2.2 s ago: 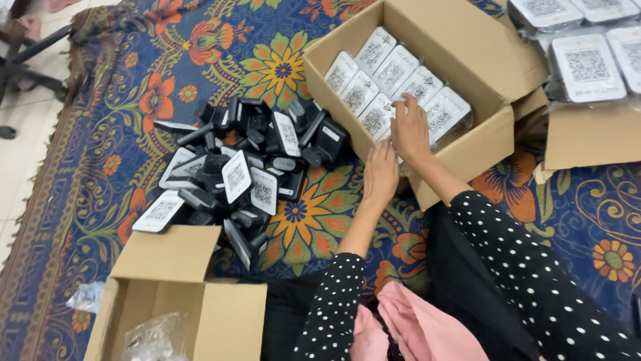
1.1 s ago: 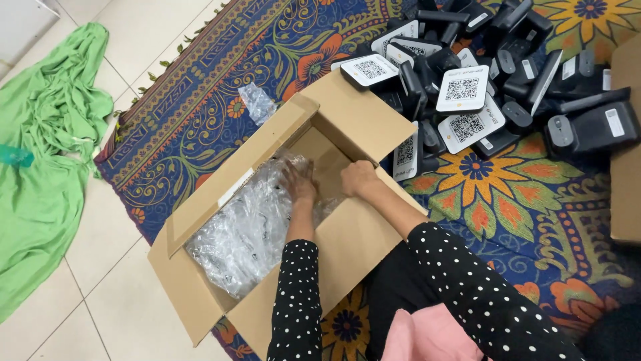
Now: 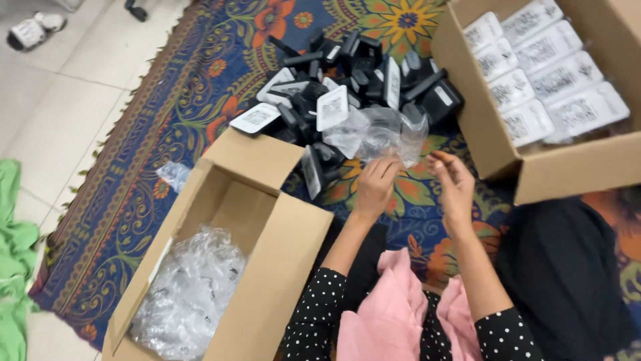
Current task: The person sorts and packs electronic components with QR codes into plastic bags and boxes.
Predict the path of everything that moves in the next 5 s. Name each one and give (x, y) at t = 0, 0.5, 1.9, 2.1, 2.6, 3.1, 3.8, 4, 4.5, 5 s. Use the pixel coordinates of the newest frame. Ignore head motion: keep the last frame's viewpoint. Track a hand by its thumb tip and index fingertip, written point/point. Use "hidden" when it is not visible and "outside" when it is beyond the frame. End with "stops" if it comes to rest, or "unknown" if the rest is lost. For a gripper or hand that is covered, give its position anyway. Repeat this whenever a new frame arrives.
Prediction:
black QR code device with white face: (437, 104) (437, 104) (437, 104) (437, 104) (437, 104) (437, 104) (437, 104) (437, 104) (425, 109) (417, 116)
clear plastic bag: (379, 134) (412, 187) (450, 191) (445, 186) (423, 164) (414, 162) (403, 161) (401, 164) (408, 156) (400, 146)
left hand: (392, 178)/(399, 167) (448, 211)/(455, 200) (409, 138)/(398, 135) (407, 139)/(405, 147) (370, 124)/(367, 138) (353, 126)/(352, 136) (449, 170)/(432, 146) (418, 166)/(413, 150) (387, 145)/(391, 134) (382, 152)/(391, 147)
right hand: (437, 163)/(433, 154) (449, 183)/(443, 182) (413, 191)/(415, 138) (419, 198)/(421, 135) (469, 178)/(442, 142) (450, 164)/(446, 139) (426, 191)/(434, 138) (425, 190)/(427, 144) (435, 129)/(419, 116) (439, 123)/(418, 108)

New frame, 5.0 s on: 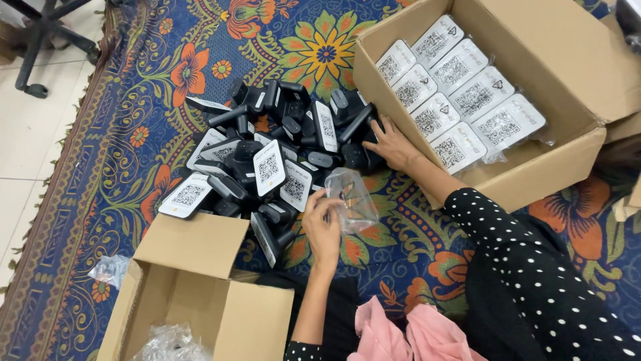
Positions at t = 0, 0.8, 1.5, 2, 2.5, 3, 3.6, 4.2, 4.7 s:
black QR code device with white face: (365, 150) (445, 167) (400, 224) (388, 233) (373, 252) (379, 248) (349, 210) (479, 119) (477, 21)
clear plastic bag: (351, 200) (377, 203) (392, 215) (387, 222) (373, 239) (377, 239) (350, 208) (475, 119) (474, 25)
left hand: (334, 209)/(341, 203) (361, 217)/(354, 183) (410, 228)/(412, 195) (388, 230)/(373, 198) (377, 244)/(354, 222) (385, 246)/(374, 219) (329, 212)/(332, 212) (433, 139)/(428, 133) (441, 94)/(436, 67)
right hand: (388, 155)/(363, 143) (478, 164)/(457, 168) (416, 212)/(416, 208) (391, 221)/(386, 211) (377, 248)/(365, 218) (378, 215)/(376, 213) (388, 211)/(392, 200) (487, 144)/(511, 105) (470, 49)/(503, 4)

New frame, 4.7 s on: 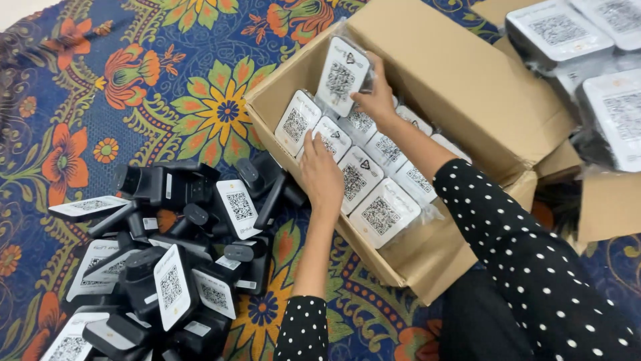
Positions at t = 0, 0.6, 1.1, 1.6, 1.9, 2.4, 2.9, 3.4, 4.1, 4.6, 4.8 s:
black QR code device with white face: (344, 77) (314, 102) stops
clear plastic bag: (346, 77) (317, 101) stops
clear plastic bag: hidden hidden hidden hidden hidden outside outside outside (266, 354) (289, 343) (288, 341)
left hand: (331, 154)/(317, 130) (327, 165)/(320, 151) (162, 346)/(152, 327) outside outside outside outside outside/(257, 355) outside (301, 356)/(286, 339) (275, 336)/(275, 326)
right hand: (351, 97)/(367, 52) (331, 143)/(353, 113) (190, 326)/(180, 305) outside outside outside outside (290, 338)/(261, 329) (290, 345)/(286, 340) outside/(300, 356) (318, 357)/(305, 357)

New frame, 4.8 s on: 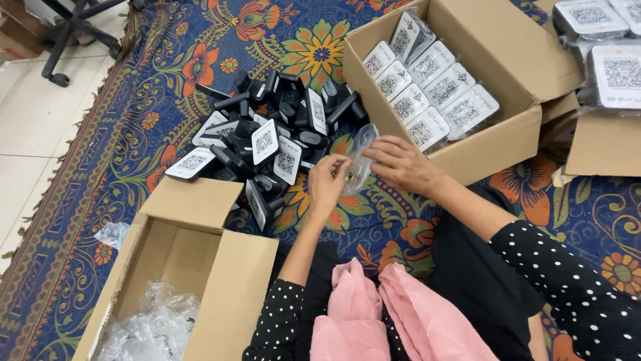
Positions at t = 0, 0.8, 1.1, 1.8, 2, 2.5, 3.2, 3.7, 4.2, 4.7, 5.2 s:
black QR code device with white face: (344, 108) (344, 108) (344, 108) (344, 108) (344, 108) (344, 108) (344, 108) (344, 108) (344, 108) (358, 130) (375, 159)
clear plastic bag: (359, 160) (385, 166) (392, 175) (374, 192) (352, 177) (332, 163) (361, 164) (352, 170) (333, 165) (326, 163) (332, 164)
left hand: (348, 163)/(348, 160) (430, 201)/(433, 188) (350, 142)/(348, 130) (330, 143)/(331, 149) (296, 137)/(294, 140) (269, 145)/(266, 151) (372, 148)/(348, 138) (340, 148)/(336, 148) (314, 157)/(310, 159) (319, 152)/(309, 155) (321, 164)/(316, 154)
right hand: (378, 168)/(373, 160) (361, 167)/(355, 150) (361, 156)/(353, 133) (355, 166)/(335, 164) (358, 167)/(341, 143) (370, 171)/(361, 141) (368, 176)/(359, 131) (360, 178)/(354, 145) (337, 133)/(343, 112) (350, 154)/(357, 151) (396, 171)/(407, 158)

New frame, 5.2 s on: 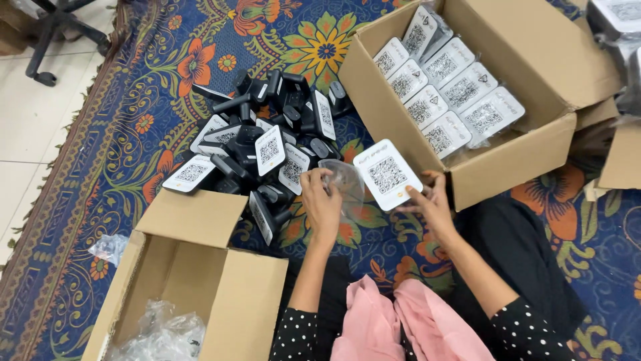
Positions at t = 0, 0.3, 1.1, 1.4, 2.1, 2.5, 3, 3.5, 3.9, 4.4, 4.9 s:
black QR code device with white face: (388, 174) (416, 167) (393, 196) (385, 202) (377, 223) (376, 225) (370, 212) (371, 207) (337, 184) (404, 95) (422, 35)
clear plastic bag: (343, 183) (357, 182) (390, 195) (386, 192) (373, 212) (374, 216) (370, 206) (371, 206) (338, 184) (404, 95) (423, 36)
left hand: (331, 183)/(325, 173) (336, 176)/(336, 157) (395, 193)/(410, 165) (371, 182)/(371, 161) (352, 202)/(348, 190) (371, 194)/(374, 189) (363, 175)/(371, 174) (368, 195)/(363, 193) (318, 192)/(325, 190) (386, 125)/(389, 114) (421, 100)/(406, 67)
right hand: (411, 187)/(421, 173) (446, 172)/(438, 150) (405, 181)/(401, 173) (384, 180)/(380, 166) (383, 200)/(378, 194) (374, 196)/(367, 190) (371, 183)/(366, 171) (382, 191)/(379, 186) (371, 195)/(374, 192) (401, 119)/(435, 85) (413, 59)/(449, 34)

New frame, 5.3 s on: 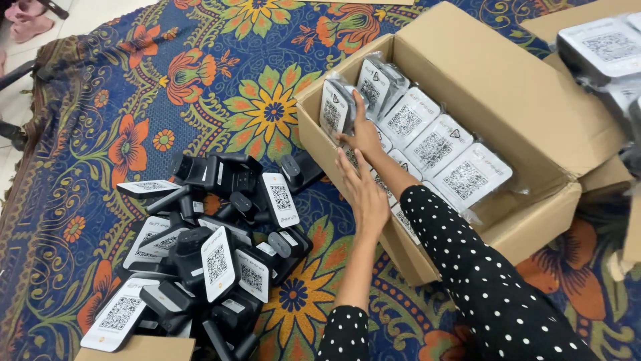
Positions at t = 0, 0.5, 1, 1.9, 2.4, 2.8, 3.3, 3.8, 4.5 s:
black QR code device with white face: (338, 109) (316, 133) stops
clear plastic bag: (340, 108) (320, 132) stops
clear plastic bag: hidden hidden hidden outside outside outside (294, 340) (295, 337) (287, 296)
left hand: (369, 185)/(353, 151) (369, 187)/(347, 167) outside/(122, 359) outside outside outside outside/(220, 328) (228, 343)/(254, 342) (222, 341)/(222, 313)
right hand: (338, 139)/(358, 90) (374, 186)/(379, 161) (207, 328)/(203, 301) outside outside outside/(262, 332) (344, 320)/(341, 281) (339, 306)/(327, 306) (369, 250)/(384, 241)

